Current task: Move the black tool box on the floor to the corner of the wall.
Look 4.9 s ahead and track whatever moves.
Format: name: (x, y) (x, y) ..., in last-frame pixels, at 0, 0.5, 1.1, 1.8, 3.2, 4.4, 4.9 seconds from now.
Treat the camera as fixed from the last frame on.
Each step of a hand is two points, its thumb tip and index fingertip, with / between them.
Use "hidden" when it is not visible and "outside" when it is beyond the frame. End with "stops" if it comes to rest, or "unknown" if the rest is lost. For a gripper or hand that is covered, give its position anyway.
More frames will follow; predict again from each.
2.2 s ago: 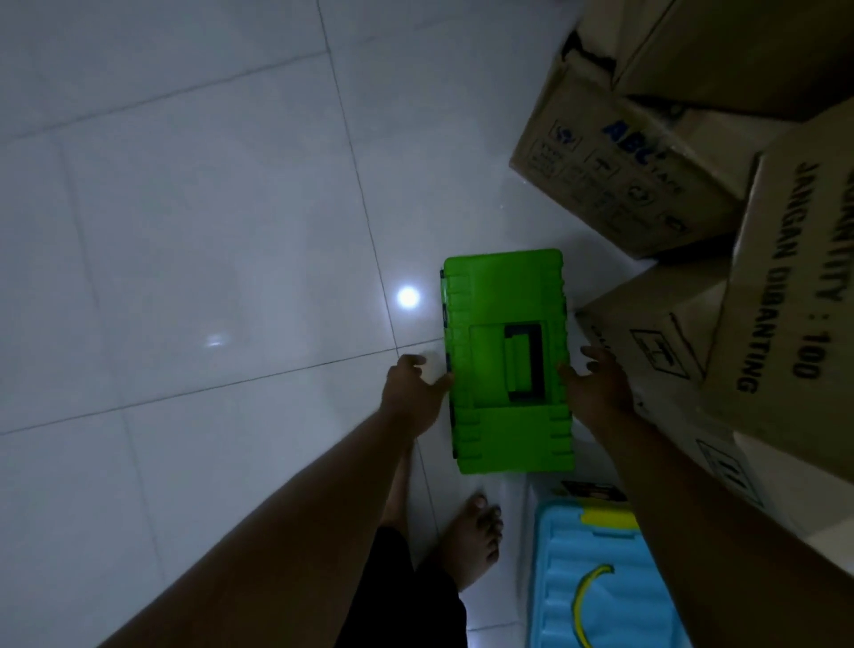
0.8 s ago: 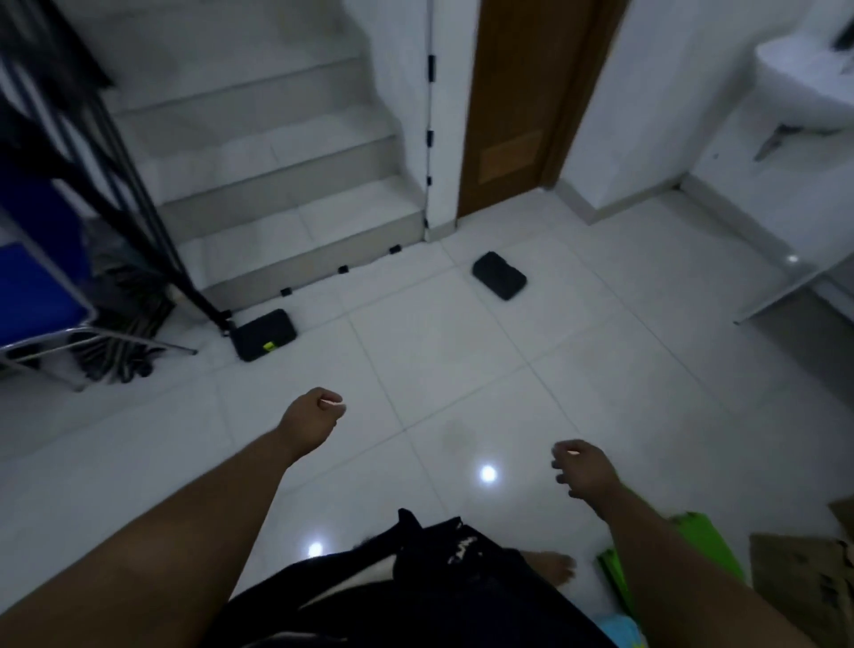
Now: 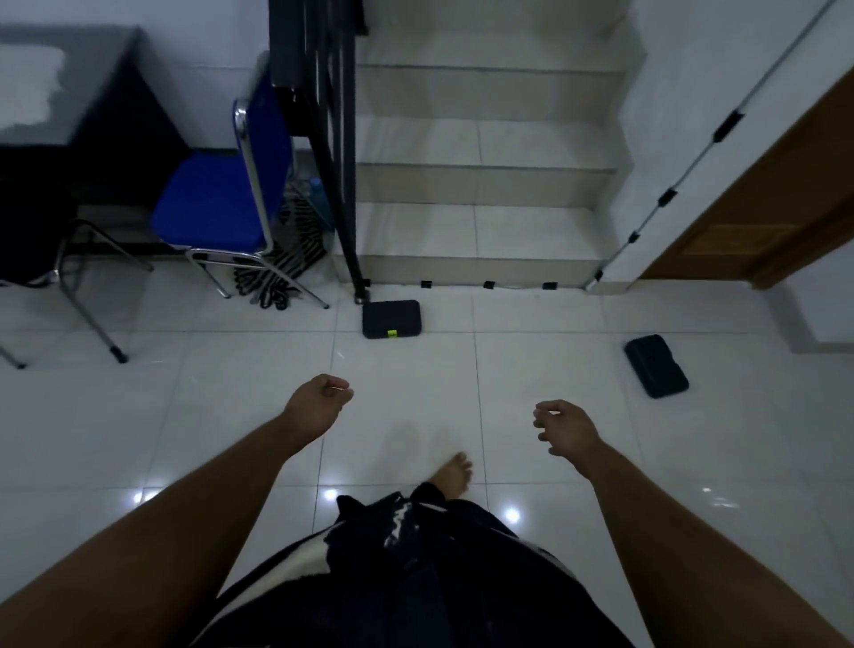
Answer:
black tool box with yellow latch: (391, 318) (391, 318) (391, 318) (392, 320) (689, 408) outside outside
left hand: (350, 394)/(346, 392) (356, 311)/(356, 310) (374, 252)/(374, 254) (381, 307)/(366, 314) (691, 356)/(690, 346) outside outside
right hand: (539, 416)/(537, 414) (512, 333)/(516, 334) (471, 276)/(476, 278) (416, 315)/(426, 316) (691, 444)/(731, 474) outside outside

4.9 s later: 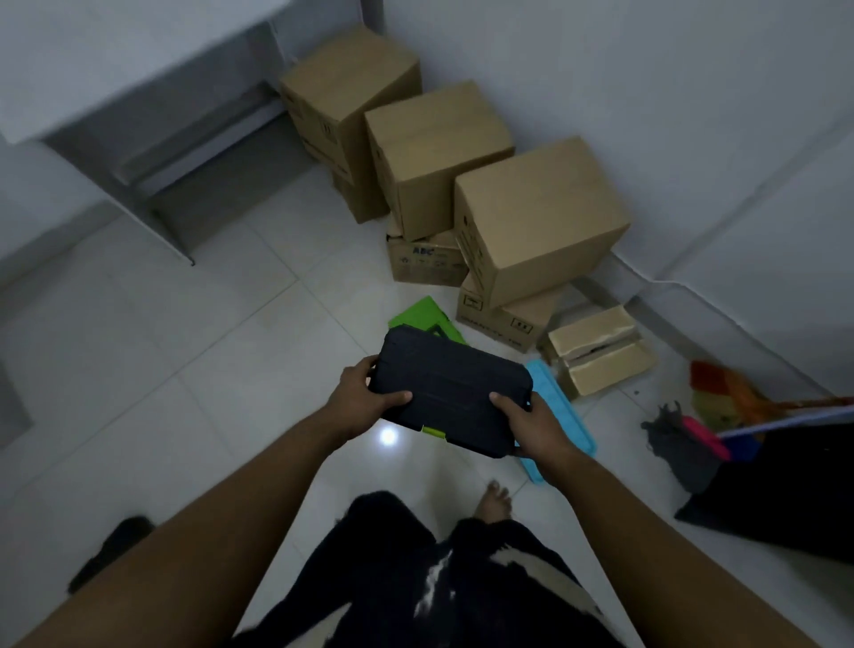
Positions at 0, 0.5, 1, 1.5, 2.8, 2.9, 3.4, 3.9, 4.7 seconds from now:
black tool box with yellow latch: (451, 390) (473, 444) (475, 435) stops
left hand: (417, 397)/(384, 359) (449, 433)/(438, 421) (457, 425)/(442, 417) (447, 407)/(436, 405) outside outside outside outside (25, 617)/(25, 629)
right hand: (490, 391)/(506, 391) (491, 447)/(497, 451) (489, 452)/(490, 461) (503, 434)/(504, 419) (257, 437)/(241, 397) (194, 473)/(185, 426) (12, 572)/(10, 519) outside (82, 547)/(111, 517)

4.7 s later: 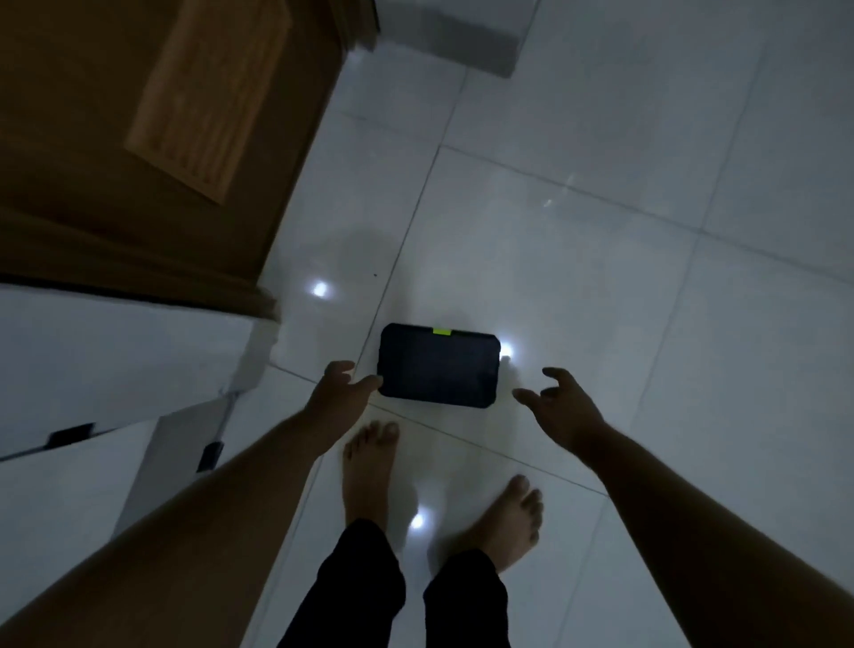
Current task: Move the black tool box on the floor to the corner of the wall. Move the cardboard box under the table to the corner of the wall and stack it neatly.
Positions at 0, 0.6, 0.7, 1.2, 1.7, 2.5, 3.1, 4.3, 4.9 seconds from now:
black tool box with yellow latch: (438, 365) (480, 399) (524, 419) outside outside outside outside stops
left hand: (384, 376)/(355, 363) (462, 396)/(431, 379) (509, 416)/(476, 392) outside outside outside outside unknown
right hand: (512, 389)/(544, 372) (520, 428)/(546, 415) (566, 461)/(591, 451) outside outside outside outside unknown

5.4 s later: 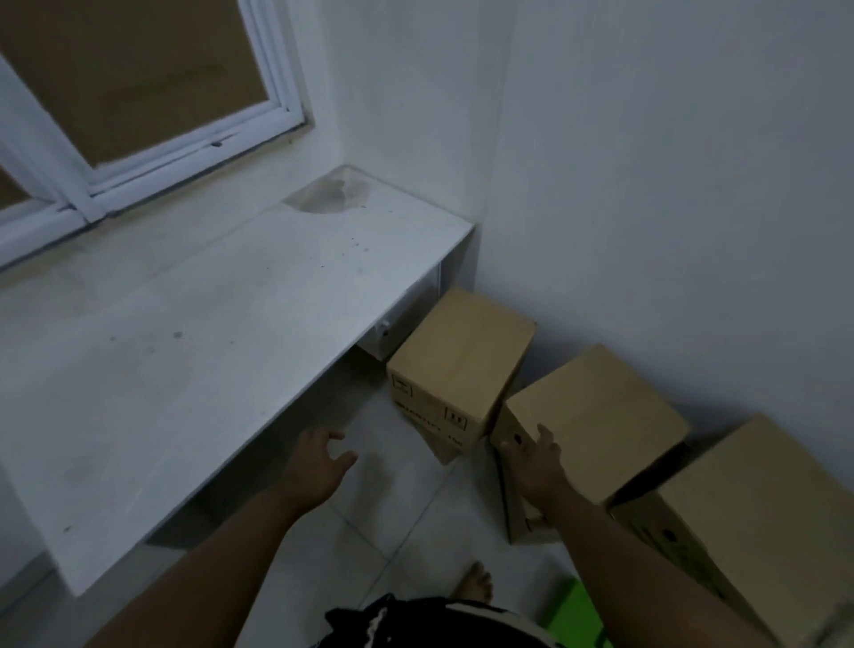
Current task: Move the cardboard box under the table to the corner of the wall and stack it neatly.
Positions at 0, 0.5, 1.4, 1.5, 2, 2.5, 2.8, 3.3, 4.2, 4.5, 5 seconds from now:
cardboard box with umbrella and arrow symbols: (460, 361) (460, 361) (470, 359) (471, 355) (466, 347) (462, 345) (462, 345) (462, 345) (469, 348) (476, 353) (470, 348)
cardboard box with black print: (440, 444) (440, 444) (440, 444) (440, 444) (440, 444) (440, 444) (440, 444) (440, 444) (442, 428) stops
left hand: (356, 457)/(342, 440) (396, 361)/(388, 344) (422, 369)/(413, 370) (425, 357)/(419, 354) (414, 356)/(411, 353) (405, 386)/(404, 368) (398, 404)/(391, 390) (405, 390)/(395, 383) (406, 384)/(409, 379) (414, 391)/(420, 390) (415, 400)/(417, 388)
right hand: (502, 439)/(540, 425) (486, 371)/(525, 372) (468, 395)/(478, 408) (462, 403)/(472, 410) (448, 391)/(462, 400) (444, 435)/(466, 432) (437, 447)/(460, 439) (436, 431)/(467, 421) (464, 433)/(481, 422) (467, 435)/(481, 426) (477, 434)/(479, 422)

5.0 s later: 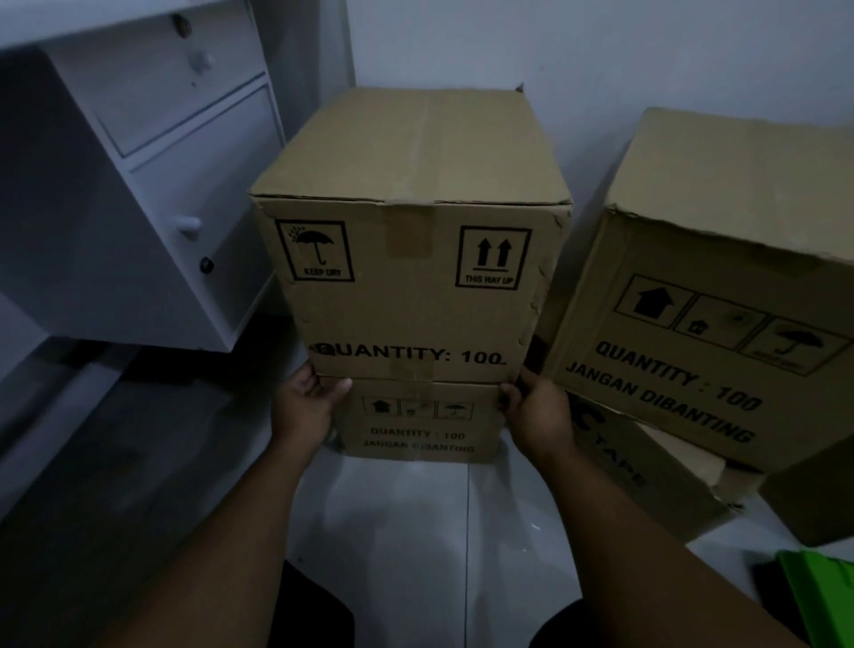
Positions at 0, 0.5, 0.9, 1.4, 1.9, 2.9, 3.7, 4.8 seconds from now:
cardboard box with black print: (721, 281) (721, 281) (721, 281) (721, 281) (721, 281) (662, 276) (712, 293) (663, 274)
ABC Tape cardboard box: (647, 468) (647, 468) (647, 468) (647, 468) (647, 471) (743, 504) (743, 504) (668, 492)
left hand: (346, 387)/(337, 362) (341, 373)/(329, 356) (365, 360)/(301, 346) (632, 474)/(592, 427) (684, 458)/(612, 434) (597, 364)/(518, 351) (737, 479)/(629, 391) (597, 447)/(555, 404)
right hand: (509, 383)/(498, 362) (501, 382)/(489, 371) (516, 377)/(523, 382) (792, 372)/(846, 380) (753, 482)/(806, 477) (742, 399)/(828, 364) outside (753, 444)/(767, 415)

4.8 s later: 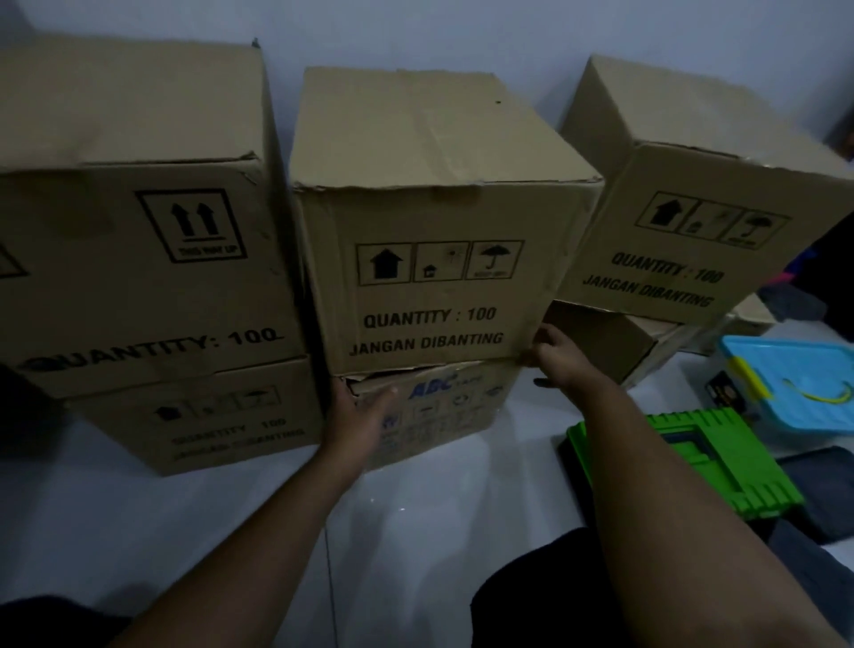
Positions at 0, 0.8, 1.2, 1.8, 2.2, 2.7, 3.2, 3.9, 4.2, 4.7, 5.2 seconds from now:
cardboard box with black print: (434, 220) (443, 232) (446, 229) (427, 211) (423, 208) (407, 217) stops
ABC Tape cardboard box: (434, 408) (433, 409) (438, 408) (418, 397) (419, 399) (392, 407) stops
cardboard box with black print: (701, 194) (701, 194) (701, 194) (701, 194) (701, 194) (701, 194) (701, 194) (688, 187) (690, 191) (720, 196) (717, 193)
left hand: (396, 388)/(359, 360) (366, 411)/(340, 381) (372, 417)/(350, 384) (355, 383)/(354, 372) (317, 366)/(341, 377) (428, 361)/(436, 378) (508, 335)/(514, 335) (668, 128)/(611, 146) (691, 117)/(659, 135) (788, 160)/(720, 156) (793, 171)/(732, 167)
right hand: (518, 349)/(529, 325) (530, 346)/(527, 315) (529, 348)/(533, 320) (476, 355)/(469, 337) (469, 339)/(483, 323) (505, 340)/(559, 322) (642, 317)/(683, 312) outside outside/(841, 173) outside outside

